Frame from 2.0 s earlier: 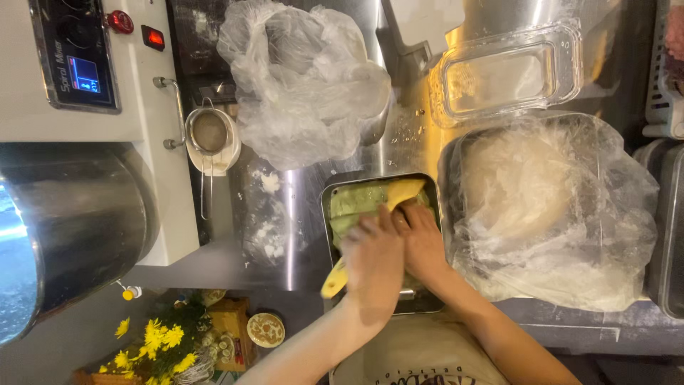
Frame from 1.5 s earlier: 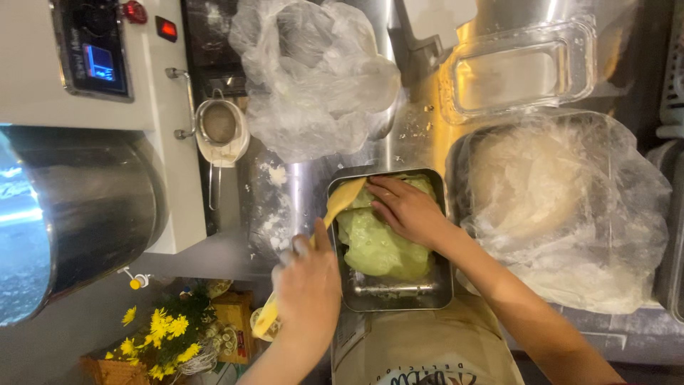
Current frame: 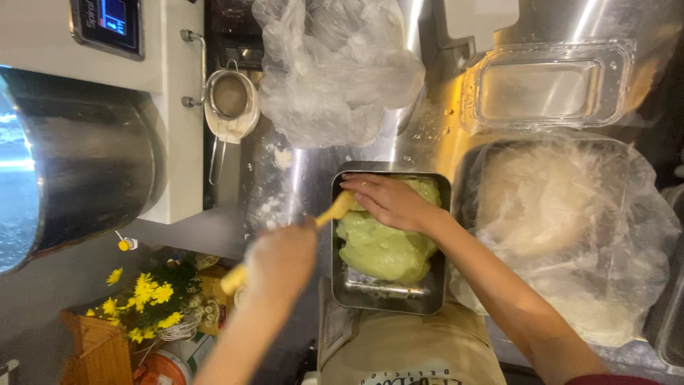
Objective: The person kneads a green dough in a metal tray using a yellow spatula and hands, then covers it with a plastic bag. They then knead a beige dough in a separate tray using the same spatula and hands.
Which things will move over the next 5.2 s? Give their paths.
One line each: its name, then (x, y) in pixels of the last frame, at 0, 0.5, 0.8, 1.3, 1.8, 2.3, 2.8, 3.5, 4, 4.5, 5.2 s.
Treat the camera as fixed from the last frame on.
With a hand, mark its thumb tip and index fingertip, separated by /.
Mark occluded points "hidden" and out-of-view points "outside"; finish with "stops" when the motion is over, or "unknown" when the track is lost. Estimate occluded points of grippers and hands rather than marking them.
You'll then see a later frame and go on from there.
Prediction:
yellow spatula: (305, 229) (315, 221) (298, 217) (299, 209) (324, 204) (299, 239) (344, 196) (362, 188) (326, 210) (342, 200) (293, 191)
green dough: (388, 235) (387, 230) (387, 231) (388, 229) (394, 228) (400, 229) (399, 227) (410, 228) (400, 235) stops
left hand: (302, 236)/(294, 235) (322, 228)/(325, 232) (299, 220)/(298, 225) (298, 218)/(305, 216) (326, 213)/(334, 201) (299, 248)/(305, 223) (345, 201)/(344, 206) (379, 194)/(375, 192) (314, 218)/(328, 202) (350, 208)/(353, 211) (289, 206)/(300, 182)
right hand: (361, 199)/(348, 186) (359, 208)/(364, 202) (397, 206)/(393, 185) (408, 202)/(436, 179) (415, 212)/(431, 186) (392, 223)/(396, 195) (428, 209)/(447, 182) (428, 232)/(441, 202) (430, 206)/(419, 211) (406, 218)/(417, 205) (401, 254)/(408, 232)

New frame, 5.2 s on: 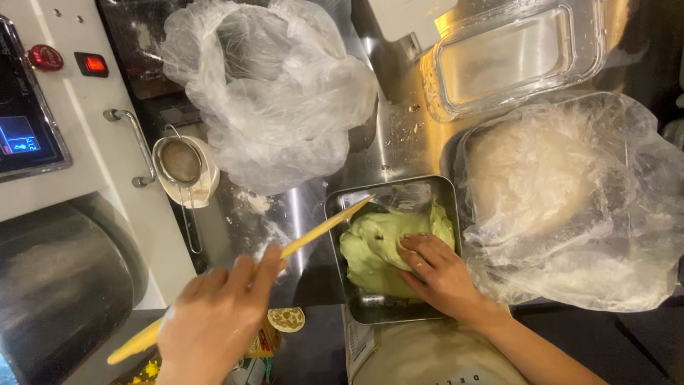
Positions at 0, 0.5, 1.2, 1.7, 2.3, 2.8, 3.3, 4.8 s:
yellow spatula: (267, 260) (416, 155) (322, 261) (302, 240) (312, 277) (306, 313) (276, 333) (455, 83)
green dough: (391, 251) (393, 262) (387, 253) (386, 250) (398, 254) (408, 266) (401, 275) (392, 273)
left hand: (268, 277)/(272, 248) (421, 189)/(421, 188) (319, 270)/(325, 239) (305, 253)/(305, 257) (332, 278)/(324, 265) (325, 315)/(312, 298) (281, 332)/(268, 307) (434, 126)/(462, 95)
right hand: (400, 272)/(399, 250) (398, 268)/(398, 256) (417, 233)/(414, 203) (402, 217)/(416, 200) (406, 237)/(418, 204) (402, 269)/(394, 227) (399, 289)/(391, 267) (385, 275)/(384, 248)

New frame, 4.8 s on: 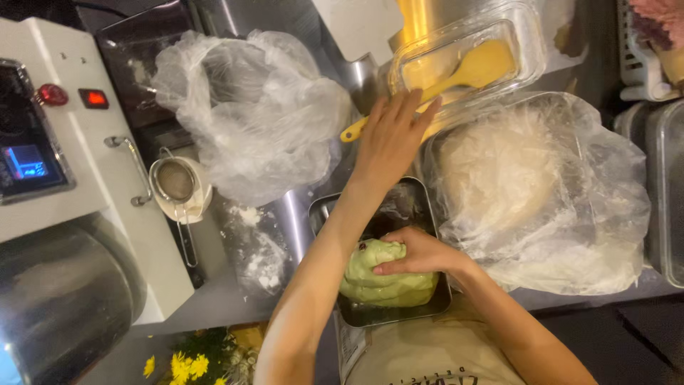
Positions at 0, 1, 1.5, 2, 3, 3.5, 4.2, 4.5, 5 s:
green dough: (387, 274) (395, 265) (389, 271) (393, 290) (395, 253) (381, 247) (381, 247) (381, 247) (374, 252)
small metal tray: (381, 252) (381, 252) (381, 252) (381, 252) (381, 252) (386, 258) (370, 275) (372, 285) (383, 282)
left hand: (412, 128)/(434, 98) (395, 263)/(402, 237) (360, 276)/(371, 246) (380, 282)/(377, 267) (377, 266)/(357, 219) (339, 215)/(337, 196) (303, 286)/(299, 293) (351, 312)/(347, 302) (433, 272)/(430, 239)
right hand: (378, 274)/(377, 250) (386, 245)/(405, 211) (386, 212)/(368, 240) (405, 314)/(394, 291) (374, 241)/(390, 234) (444, 285)/(453, 287) (439, 261)/(443, 260) (420, 299)/(428, 279) (414, 294)/(434, 274)

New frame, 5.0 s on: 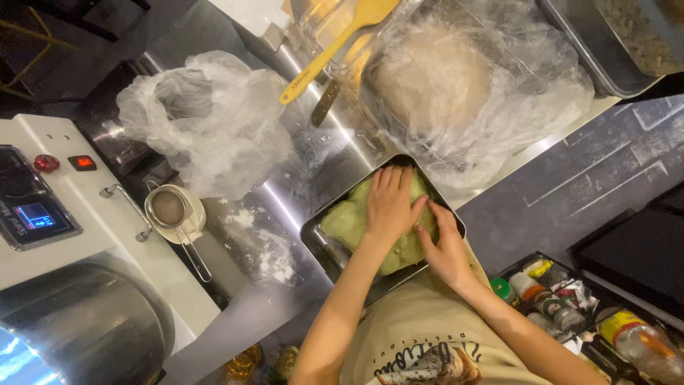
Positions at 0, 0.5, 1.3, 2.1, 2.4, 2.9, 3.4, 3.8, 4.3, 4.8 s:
left hand: (425, 197)/(409, 168) (422, 198)/(410, 171) (347, 127)/(344, 105) (367, 34)/(359, 46) (378, 19)/(374, 3) (358, 178)/(367, 149) (366, 240)/(333, 234) (369, 234)/(339, 227) (385, 241)/(337, 240) (391, 231)/(363, 221)
right hand: (420, 228)/(431, 202) (423, 223)/(429, 201) (399, 86)/(392, 57) (367, 7)/(371, 6) outside (394, 95)/(365, 88) (419, 194)/(418, 168) (417, 190)/(411, 172) (411, 213)/(419, 167) (406, 202)/(415, 166)

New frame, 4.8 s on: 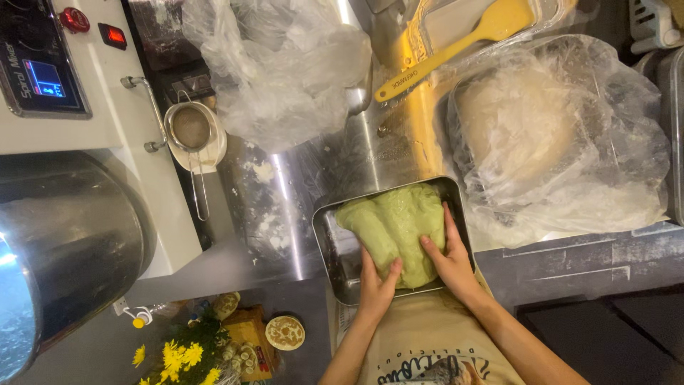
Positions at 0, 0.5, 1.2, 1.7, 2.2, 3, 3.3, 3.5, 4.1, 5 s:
green dough: (395, 230) (399, 241) (399, 239) (393, 239) (389, 241) (384, 239) (382, 240) (384, 245) (388, 255) (405, 265)
left hand: (397, 260)/(369, 233) (391, 237)/(391, 238) (386, 238)/(397, 242) (368, 230)/(392, 237) (362, 249)/(394, 233) (353, 242)/(375, 219) (351, 246)/(374, 225) (348, 251)/(374, 236) (371, 267)/(390, 255) (416, 323)/(418, 299)
right hand: (422, 238)/(443, 203) (425, 227)/(420, 226) (414, 260)/(418, 248) (405, 288)/(415, 259) (443, 267)/(439, 251) (426, 268)/(424, 238) (409, 297)/(403, 252) (412, 299)/(409, 277) (448, 301)/(408, 284) (445, 323)/(412, 306)

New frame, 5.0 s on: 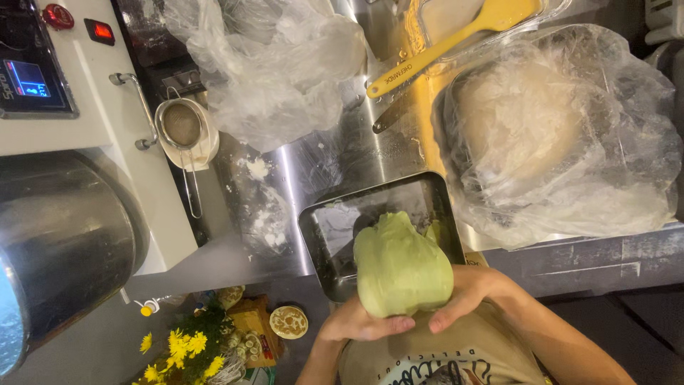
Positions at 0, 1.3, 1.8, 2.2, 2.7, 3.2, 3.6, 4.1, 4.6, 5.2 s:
green dough: (402, 267) (381, 234) (379, 234) (383, 237) (382, 238) (385, 234) (385, 222) (392, 217) (396, 211) (389, 207)
small metal tray: (382, 237) (382, 237) (382, 237) (382, 237) (382, 237) (382, 237) (382, 237) (391, 224) (390, 222) (393, 213)
left hand: (410, 328)/(414, 303) (354, 264)/(328, 245) (385, 273)/(347, 254) (391, 271)/(367, 257) (388, 264)/(391, 260) (394, 260)/(388, 259) (409, 281)/(418, 251) (389, 242)/(403, 223) (376, 212)/(403, 200) (362, 211)/(388, 195)
right hand: (440, 328)/(408, 309) (416, 241)/(428, 207) (399, 272)/(422, 237) (404, 258)/(425, 235) (401, 260)/(404, 244) (407, 247)/(407, 239) (402, 250)/(412, 230) (463, 252)/(482, 230) (465, 246)/(479, 226) (438, 245)/(430, 190)

